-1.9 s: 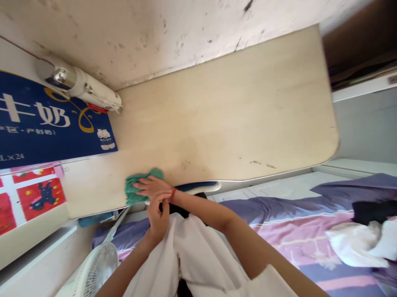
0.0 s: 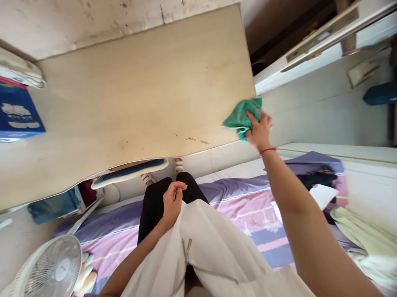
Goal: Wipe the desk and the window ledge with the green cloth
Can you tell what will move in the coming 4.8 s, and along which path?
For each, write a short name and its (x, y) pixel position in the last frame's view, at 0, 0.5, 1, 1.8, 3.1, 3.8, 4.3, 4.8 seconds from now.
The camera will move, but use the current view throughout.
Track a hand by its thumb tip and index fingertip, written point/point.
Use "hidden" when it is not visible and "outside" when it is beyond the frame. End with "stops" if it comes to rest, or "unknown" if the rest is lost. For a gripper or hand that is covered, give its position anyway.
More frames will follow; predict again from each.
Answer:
green cloth: (244, 116) (230, 143) (210, 182) (221, 194) (181, 126) (193, 98) (192, 91) (192, 93)
left hand: (182, 186)/(183, 186) (197, 179)/(198, 178) (194, 183)/(184, 183) (219, 198)/(213, 202) (166, 159)/(176, 152) (127, 170)/(127, 165) (133, 173)/(139, 170) (134, 164)/(141, 162)

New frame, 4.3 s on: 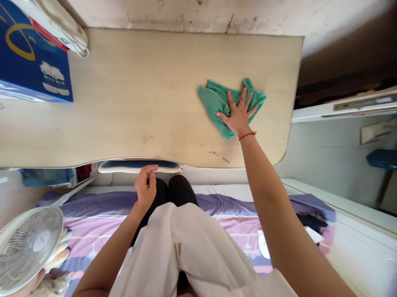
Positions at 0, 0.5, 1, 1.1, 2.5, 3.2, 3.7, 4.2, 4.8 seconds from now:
green cloth: (228, 106) (228, 107) (215, 138) (216, 141) hidden hidden (238, 186) (256, 145) (69, 148)
left hand: (151, 171)/(156, 169) (157, 164)/(163, 163) (202, 166)/(214, 167) (192, 176)/(201, 178) (134, 194)/(139, 193) (184, 179)/(187, 176) (233, 206)/(218, 205) (192, 201)/(190, 214) (133, 201)/(137, 202)
right hand: (219, 108)/(227, 94) (246, 87)/(251, 89) (228, 177)/(227, 179) (224, 183)/(224, 179) unknown

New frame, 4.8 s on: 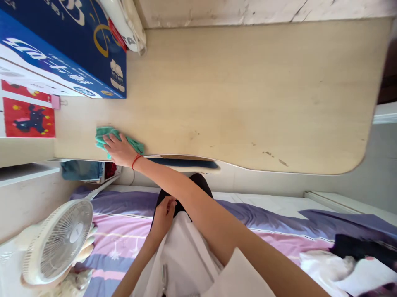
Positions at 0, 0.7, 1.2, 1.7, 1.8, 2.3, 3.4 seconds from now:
green cloth: (115, 141) (324, 141) (254, 135) (287, 174) (290, 174) (249, 169) (224, 229)
blue and white chair: (183, 164) (183, 164) (183, 164) (183, 164) (183, 164) (183, 164) (182, 202)
left hand: (174, 200)/(176, 202) (214, 194)/(211, 194) (218, 190)/(211, 186) (228, 205)/(219, 203) (218, 206)/(211, 203) (164, 179)/(166, 171) (159, 199)/(161, 193)
right hand: (110, 152)/(106, 144) (309, 141)/(316, 133) (256, 148)/(249, 136) (305, 172)/(305, 163) (299, 174)/(306, 163) (252, 170)/(266, 159) (211, 207)/(210, 194)

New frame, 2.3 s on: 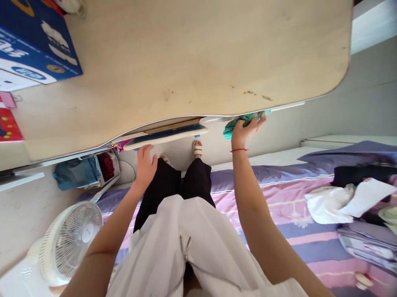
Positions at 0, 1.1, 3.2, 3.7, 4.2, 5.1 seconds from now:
green cloth: (239, 125) (226, 188) hidden hidden (208, 122) (202, 131)
blue and white chair: (165, 137) (180, 175) (177, 181) stops
wooden desk drawer: (166, 125) (166, 125) (167, 151) (175, 148) (168, 150) (166, 150)
left hand: (155, 155)/(154, 147) (157, 179)/(159, 174) (164, 184)/(158, 175) (165, 185)/(159, 176) (161, 182)/(157, 176) (161, 180)/(160, 175)
right hand: (242, 124)/(252, 108) (209, 171)/(206, 160) unknown

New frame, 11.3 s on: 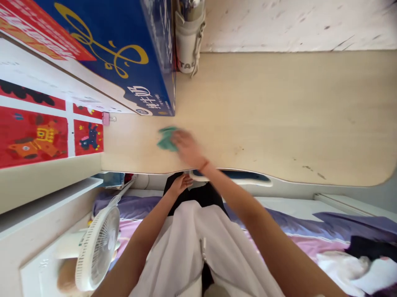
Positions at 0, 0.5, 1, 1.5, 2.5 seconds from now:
green cloth: (169, 139) (164, 134) (136, 157) (116, 124) (197, 166)
pink binder clip: (107, 119) (107, 119) (108, 119) (89, 160) (111, 141)
left hand: (185, 172)/(188, 173) (162, 190)/(164, 190) (114, 126)/(105, 119) (79, 162)/(81, 160) (103, 143)/(107, 141)
right hand: (180, 147)/(171, 140) (163, 143)/(158, 131) (138, 161)/(129, 161) (115, 126)/(107, 116) (201, 172)/(194, 169)

